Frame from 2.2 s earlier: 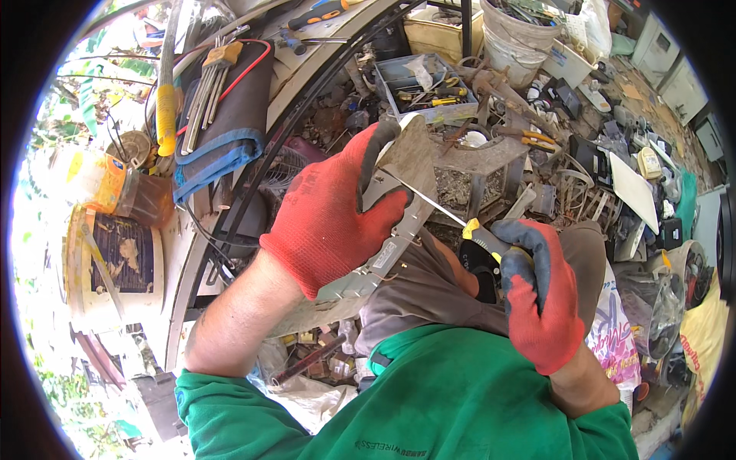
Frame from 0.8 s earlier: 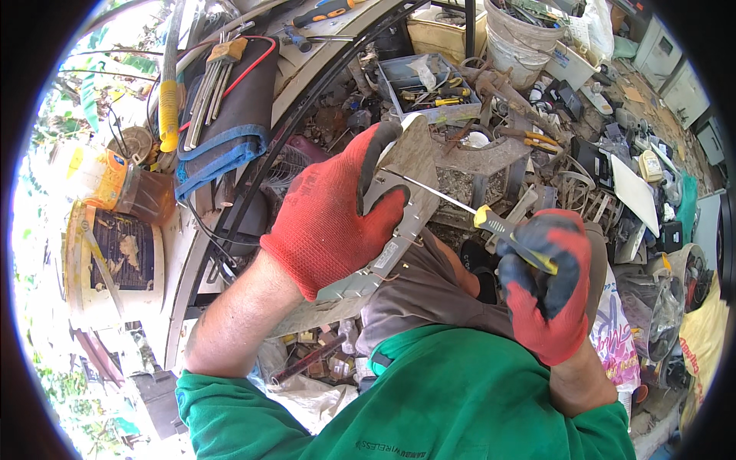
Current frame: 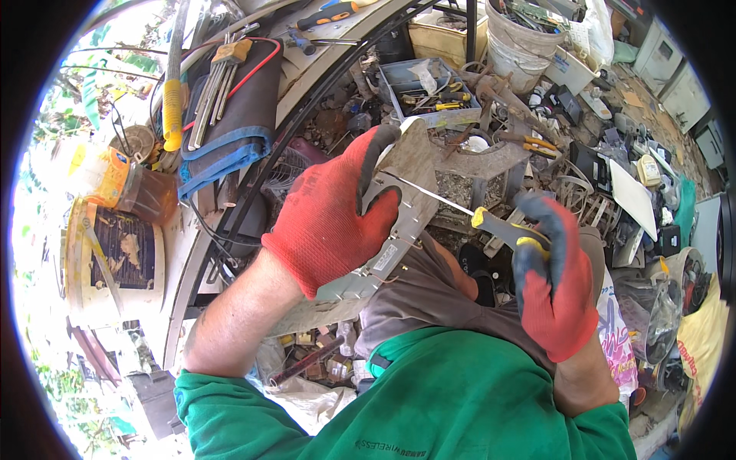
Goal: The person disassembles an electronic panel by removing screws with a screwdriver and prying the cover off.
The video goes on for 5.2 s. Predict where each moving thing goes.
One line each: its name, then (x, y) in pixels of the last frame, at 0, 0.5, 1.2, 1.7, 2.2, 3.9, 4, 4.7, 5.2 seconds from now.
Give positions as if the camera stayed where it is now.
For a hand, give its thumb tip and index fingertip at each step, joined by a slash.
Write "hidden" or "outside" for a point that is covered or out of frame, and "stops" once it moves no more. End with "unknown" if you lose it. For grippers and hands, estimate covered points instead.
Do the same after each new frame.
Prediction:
gray flat electronic panel: (389, 236) (392, 235) (387, 229) (389, 230) (389, 229) (399, 229) (398, 230) (383, 282) (404, 246)
yellow and black screwdriver: (480, 219) (480, 221) (473, 217) (473, 224) (471, 211) (448, 202) (448, 202) (476, 226) (479, 210)
left hand: (385, 198)/(389, 135) (382, 200)/(390, 139) (366, 195)/(378, 143) (375, 189)/(376, 148) (371, 186)/(375, 152) (379, 206)/(387, 187) (379, 206)/(384, 186) (174, 234)/(168, 229) (290, 298)/(262, 234)
right hand: (518, 267)/(527, 215) (514, 275)/(525, 227) (507, 269)/(515, 219) (501, 269)/(519, 227) (498, 267)/(514, 212) (434, 227)/(435, 185) (434, 227)/(434, 188) (463, 242)/(459, 215) (470, 228)/(472, 193)

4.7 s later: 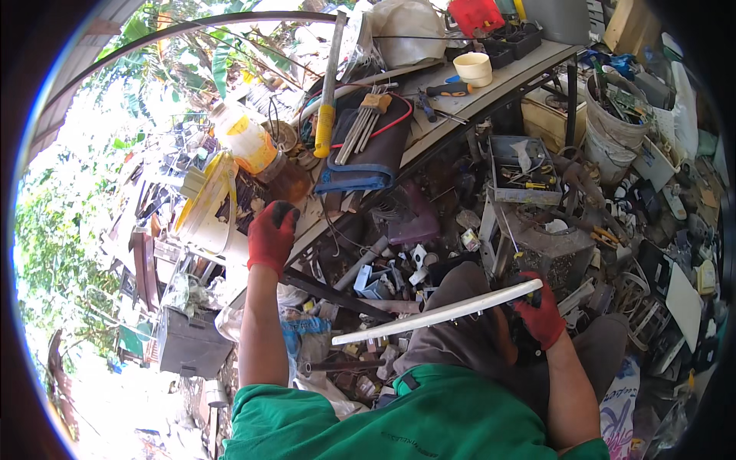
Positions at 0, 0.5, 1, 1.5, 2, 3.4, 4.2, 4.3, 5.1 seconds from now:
gray flat electronic panel: (439, 314) (466, 293) (448, 264) (464, 264) (469, 266) (476, 268) stops
yellow and black screwdriver: (528, 292) (535, 281) (536, 265) (504, 302) (498, 309) (503, 320) (507, 323) (511, 322) (516, 323)
left hand: (295, 213)/(290, 207) (371, 284)/(369, 236) (402, 265)/(421, 232) (454, 249)/(457, 225) (457, 249)/(461, 231) (464, 257)/(463, 239) (469, 264)/(456, 253) (473, 264)/(456, 252) (473, 268)/(455, 259)
right hand: (513, 303)/(517, 280) (523, 294)/(535, 265) (534, 306)/(537, 277) (504, 336)/(522, 297) (499, 344)/(518, 306) (510, 349)/(518, 311) stops

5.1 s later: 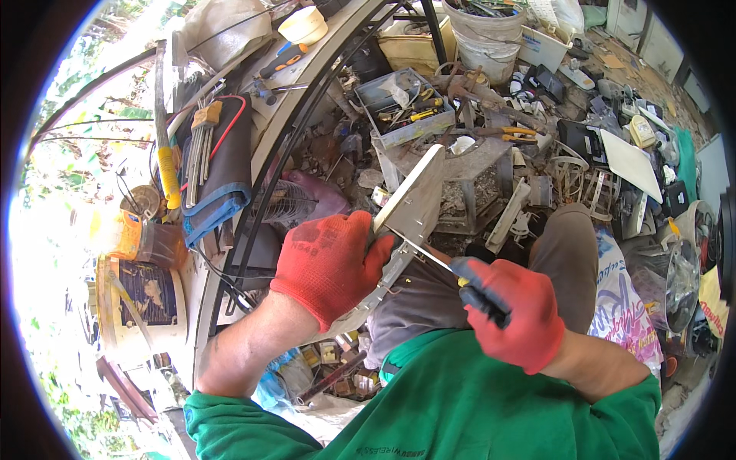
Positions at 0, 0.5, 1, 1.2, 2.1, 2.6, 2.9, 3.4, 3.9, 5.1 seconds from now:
gray flat electronic panel: (393, 242) (388, 239) (386, 241) (387, 242) (384, 240) (372, 240) (369, 237) (369, 237) (369, 238) (364, 247)
yellow and black screwdriver: (462, 279) (458, 263) (453, 264) (461, 258) (453, 252) (443, 244) (434, 237) (436, 233) (426, 235) (425, 221)
left hand: (383, 243)/(358, 243) (372, 236)/(355, 226) (369, 238)/(351, 230) (371, 236)/(352, 228) (368, 232)/(372, 207) (357, 226)/(349, 176) (349, 222)/(344, 179) (348, 220)/(344, 186) (340, 212)/(345, 181) (341, 210)/(342, 181)
right hand: (472, 305)/(460, 271) (463, 291)/(477, 273) (460, 284)/(467, 261) (463, 287)/(477, 270) (492, 290)/(486, 255) (491, 285)/(484, 240) (479, 290)/(476, 242) (469, 281)/(471, 228) (473, 269)/(464, 229) (466, 257)/(464, 214)

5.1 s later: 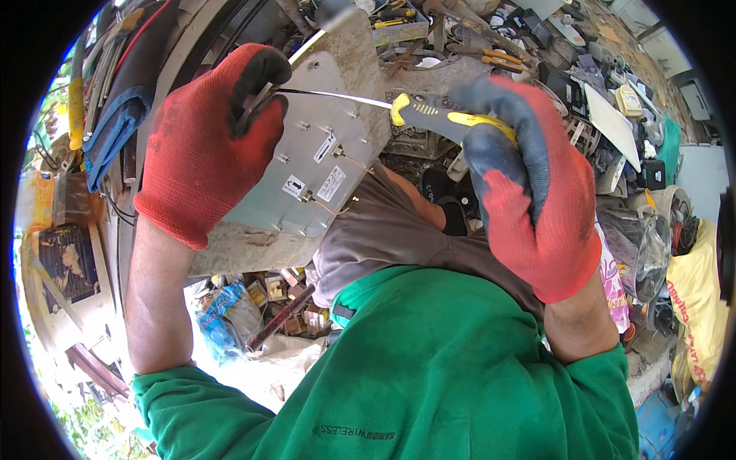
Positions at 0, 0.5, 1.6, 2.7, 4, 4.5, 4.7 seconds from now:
gray flat electronic panel: (305, 155) (306, 147) (325, 132) (322, 163) (302, 148) (303, 154) (297, 160)
yellow and black screwdriver: (403, 110) (406, 114) (405, 59) (419, 115) (380, 169) (369, 203) (374, 226)
left hand: (275, 104)/(280, 65) (275, 108)/(276, 68) (281, 103)/(274, 78) (108, 239)/(106, 235) (247, 190)/(232, 144) (269, 181)/(264, 148) (259, 179)/(256, 148)
right hand: (465, 172)/(469, 106) (488, 165)/(467, 110) (405, 105)/(411, 69) (425, 133)/(418, 99) (428, 223)/(422, 158) (404, 261)/(399, 194) (416, 271)/(404, 215)

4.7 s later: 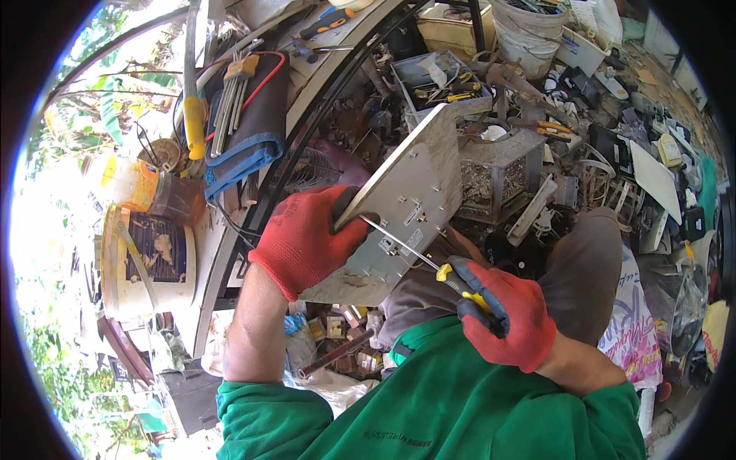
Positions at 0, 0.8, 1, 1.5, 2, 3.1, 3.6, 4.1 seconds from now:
yellow and black screwdriver: (445, 273) (454, 281) (464, 285) (473, 288) (464, 288) (466, 269) (460, 257) (449, 252)
left hand: (361, 226)/(359, 202) (369, 232)/(369, 208) (376, 237)/(374, 215) (390, 240)/(368, 236) (386, 235)/(367, 229) (376, 226)/(372, 211) (374, 232)/(397, 205) (367, 227)/(372, 173)
right hand: (472, 310)/(468, 265) (478, 314)/(464, 277) (500, 297)/(464, 297) (497, 293)/(472, 295) (481, 310)/(473, 280) (478, 304)/(483, 271) (478, 282)/(476, 247) (491, 295)/(488, 261)

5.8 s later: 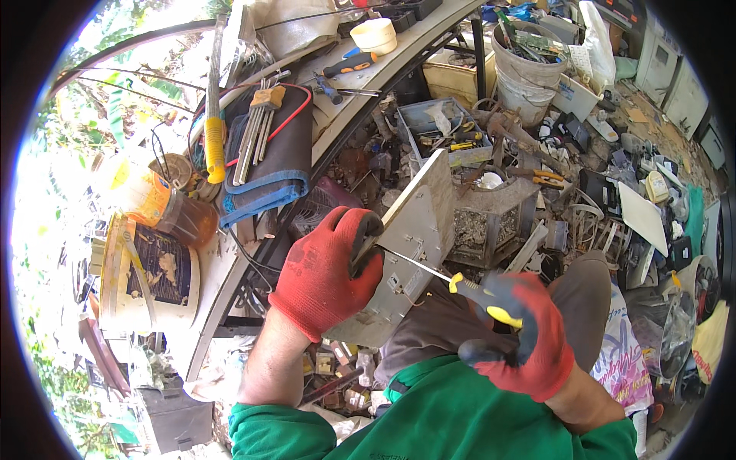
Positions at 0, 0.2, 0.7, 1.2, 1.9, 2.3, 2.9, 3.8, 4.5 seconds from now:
yellow and black screwdriver: (458, 283) (456, 292) (451, 281) (453, 292) (532, 163) (477, 184) (479, 222) (486, 217) (452, 301)
left hand: (371, 259)/(373, 227) (372, 259)/(375, 228) (368, 259)/(374, 232) (366, 260)/(378, 238) (367, 256)/(372, 240) (366, 270)/(362, 251) (233, 263)/(227, 252) (332, 297)/(316, 267) (357, 255)/(331, 226)
right hand: (474, 338)/(496, 285) (478, 334)/(491, 293) (480, 336)/(482, 290) (470, 338)/(476, 308) (550, 211)/(547, 180) (468, 222)/(472, 194) (474, 239)/(470, 210) (483, 230)/(480, 204) (472, 337)/(474, 292)

